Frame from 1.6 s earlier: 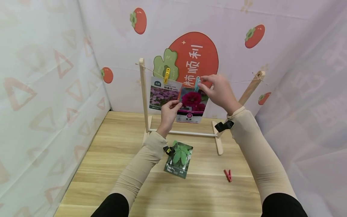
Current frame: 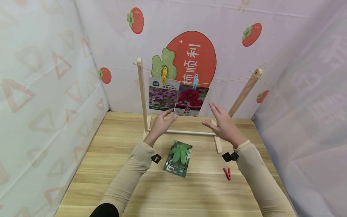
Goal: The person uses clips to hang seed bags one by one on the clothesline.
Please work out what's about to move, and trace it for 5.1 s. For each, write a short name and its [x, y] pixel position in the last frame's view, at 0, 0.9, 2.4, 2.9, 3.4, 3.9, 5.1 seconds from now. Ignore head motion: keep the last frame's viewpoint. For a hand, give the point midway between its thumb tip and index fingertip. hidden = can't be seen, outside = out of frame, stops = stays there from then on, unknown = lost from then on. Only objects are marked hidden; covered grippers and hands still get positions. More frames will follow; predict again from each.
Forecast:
left hand: [175, 112] [173, 124] [174, 136] [176, 143] [177, 148] [179, 152] [172, 154]
right hand: [206, 112] [215, 126] [223, 146] [223, 155] [222, 162] [224, 166] [226, 175]

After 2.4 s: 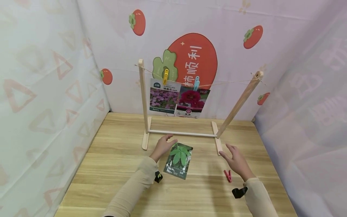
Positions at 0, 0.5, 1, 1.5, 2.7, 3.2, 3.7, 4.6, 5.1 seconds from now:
red clothespin: [228, 176] [228, 176] [228, 176] hidden hidden hidden hidden hidden [228, 166]
left hand: [175, 138] [176, 144] [177, 149] [180, 153] [172, 155] [175, 156] [172, 155] [173, 152] [174, 147]
right hand: [224, 148] [224, 156] [223, 164] [224, 168] [227, 177] [226, 177] [227, 177] [226, 175] [226, 171]

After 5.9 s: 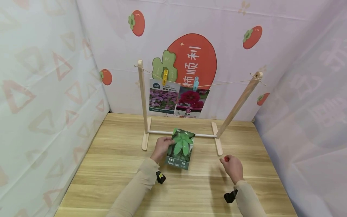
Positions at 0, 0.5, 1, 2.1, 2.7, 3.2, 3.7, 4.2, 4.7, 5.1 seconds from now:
green leaf seed packet: [181, 149] [181, 148] [182, 146] [183, 144] [184, 141] [186, 139] [187, 134] [188, 130] [192, 126] [193, 124]
red clothespin: [227, 159] [227, 155] [226, 150] [225, 140] [226, 136] [229, 131] [228, 126] [230, 122] [230, 113] [232, 108]
left hand: [174, 141] [174, 139] [174, 138] [176, 136] [176, 133] [177, 130] [179, 125] [180, 122] [183, 118] [184, 116]
right hand: [224, 163] [224, 157] [223, 149] [223, 140] [224, 136] [227, 131] [227, 126] [230, 121] [232, 110] [234, 105]

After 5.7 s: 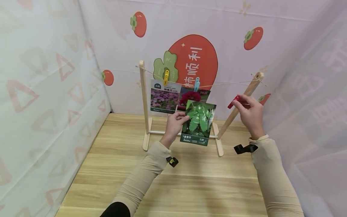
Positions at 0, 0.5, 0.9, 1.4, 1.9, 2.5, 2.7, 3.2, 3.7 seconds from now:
green leaf seed packet: [198, 123] [201, 121] [207, 119] [212, 117] [218, 113] [225, 110] [226, 109] stops
red clothespin: [234, 102] [236, 96] [236, 91] [238, 86] [235, 80] [234, 77] [234, 76] [232, 79] [231, 82]
left hand: [188, 115] [192, 113] [198, 112] [202, 110] [208, 106] [215, 104] stops
right hand: [236, 98] [239, 92] [237, 87] [240, 81] [238, 76] [236, 71] [236, 70] [234, 72] [233, 75]

